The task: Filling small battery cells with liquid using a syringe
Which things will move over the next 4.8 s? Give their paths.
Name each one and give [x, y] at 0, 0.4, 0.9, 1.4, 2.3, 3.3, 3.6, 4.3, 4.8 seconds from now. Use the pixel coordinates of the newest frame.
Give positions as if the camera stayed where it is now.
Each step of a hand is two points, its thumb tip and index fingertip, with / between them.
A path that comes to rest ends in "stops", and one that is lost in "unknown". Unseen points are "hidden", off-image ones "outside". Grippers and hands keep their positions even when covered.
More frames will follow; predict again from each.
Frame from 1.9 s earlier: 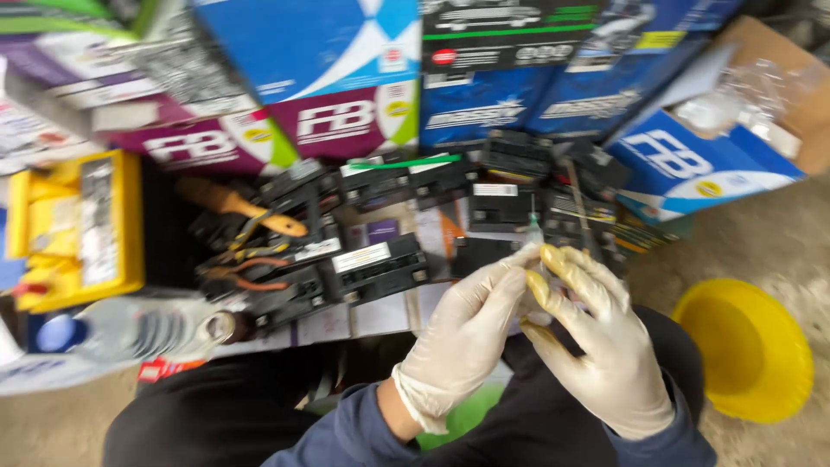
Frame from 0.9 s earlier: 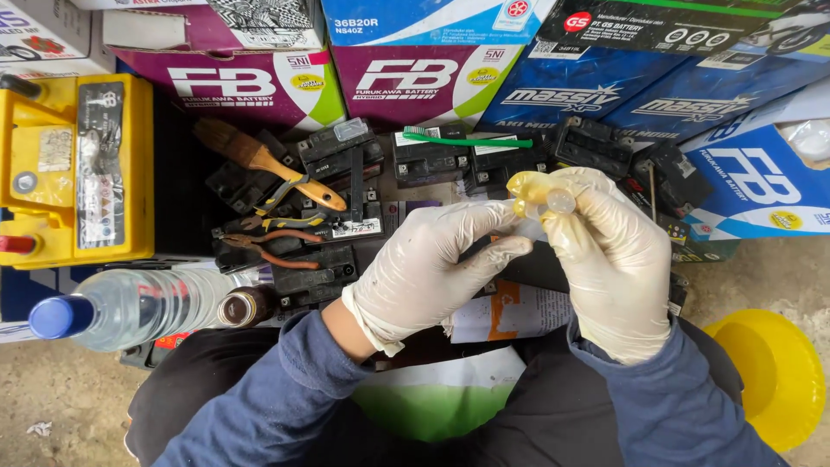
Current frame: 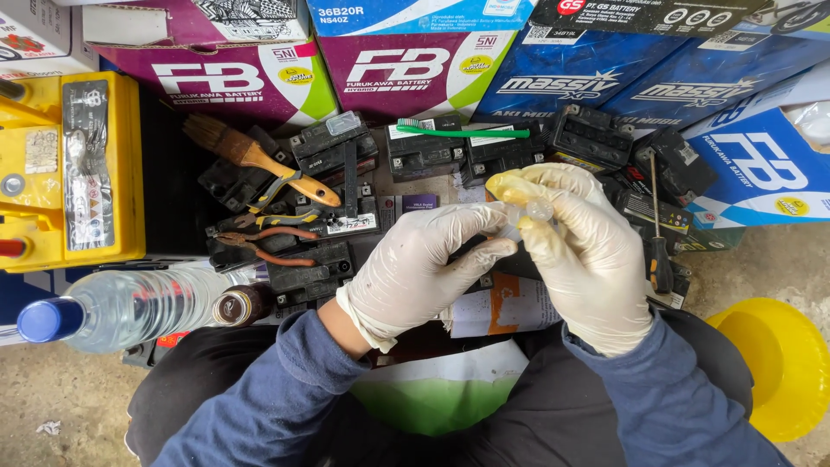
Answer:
left hand: [511, 250]/[513, 225] [504, 254]/[504, 235] [506, 242]/[530, 225] [486, 247]/[504, 207] [492, 223]/[521, 191] [513, 223]/[546, 206] [501, 228]/[535, 205] [500, 240]/[532, 208] [508, 225]/[535, 233]
right hand: [528, 222]/[507, 187] [511, 226]/[494, 191] [515, 230]/[492, 182] [516, 218]/[488, 192] [517, 203]/[487, 191] [534, 214]/[505, 194] [524, 219]/[502, 193] [539, 219]/[499, 197] [534, 217]/[496, 200]

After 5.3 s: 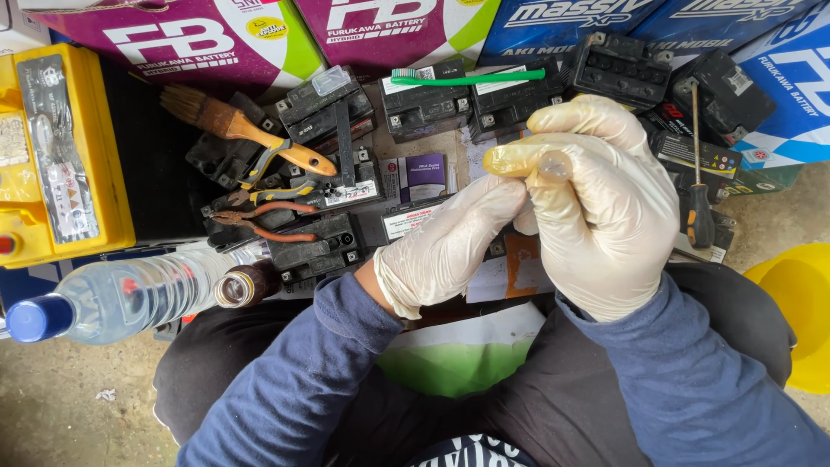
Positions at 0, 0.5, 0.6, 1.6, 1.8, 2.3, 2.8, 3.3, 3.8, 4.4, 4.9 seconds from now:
clear plastic syringe: [536, 185] [542, 181] [544, 177] [543, 180] [544, 181] [540, 186] [559, 186] [566, 181] [569, 179] [584, 184] [534, 231]
left hand: [515, 188]/[558, 174] [513, 190]/[552, 191] [517, 186]/[561, 152] [517, 192]/[557, 187] [517, 193]/[542, 210] [512, 198]/[526, 225] [511, 210]/[565, 203] [513, 210]/[571, 217] [518, 203]/[575, 211] [532, 209]/[587, 210] [430, 287]/[521, 225]
right hand: [547, 176]/[506, 156] [560, 158]/[519, 142] [563, 149]/[519, 140] [562, 165]/[517, 146] [562, 165]/[517, 148] [561, 169]/[512, 158] [595, 155]/[532, 145] [611, 146]/[543, 132] [604, 149]/[544, 123] [621, 169]/[564, 132] [742, 332]/[700, 121]

